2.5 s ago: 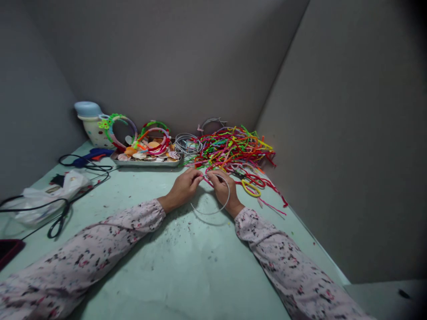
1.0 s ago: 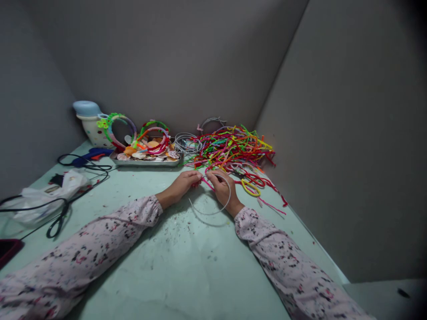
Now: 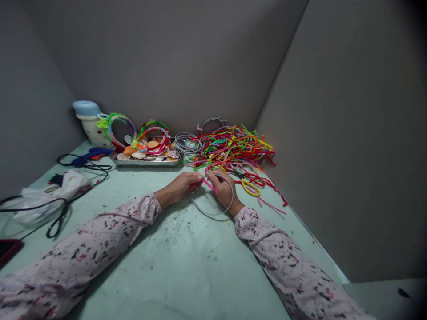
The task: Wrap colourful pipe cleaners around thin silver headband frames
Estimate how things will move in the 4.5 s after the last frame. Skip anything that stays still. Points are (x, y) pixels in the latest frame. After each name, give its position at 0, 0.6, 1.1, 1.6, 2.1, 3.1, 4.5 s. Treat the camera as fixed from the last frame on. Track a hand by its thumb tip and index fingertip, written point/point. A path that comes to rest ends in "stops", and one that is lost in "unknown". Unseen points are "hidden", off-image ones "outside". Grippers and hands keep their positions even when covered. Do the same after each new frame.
thin silver headband frame: (213, 194) (213, 192) (212, 192) (211, 193) (210, 194) (212, 193) (203, 177)
pink pipe cleaner: (205, 181) (205, 180) (205, 180) (205, 179) (204, 176) (205, 173) (189, 157)
left hand: (204, 179)/(200, 183) (205, 178)/(203, 181) (203, 179)/(201, 177) (202, 177)/(200, 179) (203, 177)/(199, 180) (204, 177)/(202, 177) (194, 162)/(191, 169)
right hand: (210, 174)/(207, 176) (211, 173)/(207, 174) (210, 173)/(206, 175) (209, 173)/(206, 175) (208, 174)/(205, 177) (210, 173)/(208, 177) (198, 159)/(197, 164)

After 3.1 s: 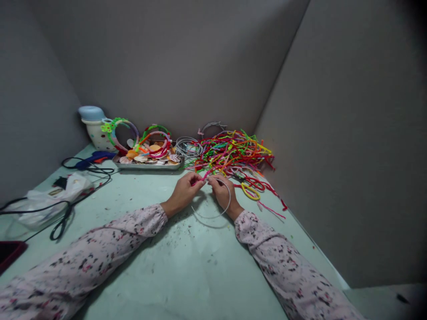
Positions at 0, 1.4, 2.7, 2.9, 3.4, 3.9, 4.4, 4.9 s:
thin silver headband frame: (211, 197) (203, 181) (203, 180) (203, 180) (203, 182) stops
pink pipe cleaner: (205, 178) (190, 161) (189, 162) (189, 162) (190, 164) stops
left hand: (204, 182)/(202, 182) (194, 167)/(192, 173) (191, 168)/(190, 174) (190, 168)/(189, 174) (193, 169)/(191, 176) stops
right hand: (211, 178)/(208, 182) (199, 163)/(197, 169) (195, 164)/(196, 173) (194, 164)/(195, 172) (197, 165)/(197, 171) (200, 167)/(199, 171) stops

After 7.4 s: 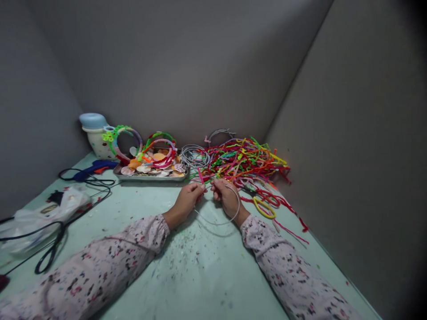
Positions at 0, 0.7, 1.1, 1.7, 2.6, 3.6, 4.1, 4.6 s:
pink pipe cleaner: (202, 180) (201, 188) (201, 189) (199, 190) (203, 196) (208, 182) stops
left hand: (206, 186)/(204, 194) (206, 189)/(204, 195) (206, 190)/(203, 194) (204, 186)/(203, 188) (208, 192)/(207, 194) (209, 187)/(206, 188) (205, 189)/(205, 184) (205, 186)/(205, 182)

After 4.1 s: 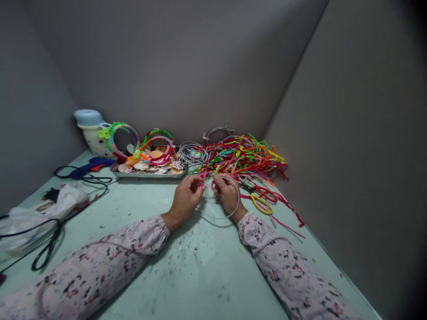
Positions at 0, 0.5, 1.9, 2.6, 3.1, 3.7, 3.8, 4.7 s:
pink pipe cleaner: (204, 180) (203, 181) (205, 185) (205, 184) (206, 187) stops
left hand: (204, 187)/(204, 182) (204, 184)/(204, 180) (202, 185)/(205, 185) (202, 185)/(203, 185) (202, 185)/(203, 187) (203, 187)/(204, 189) stops

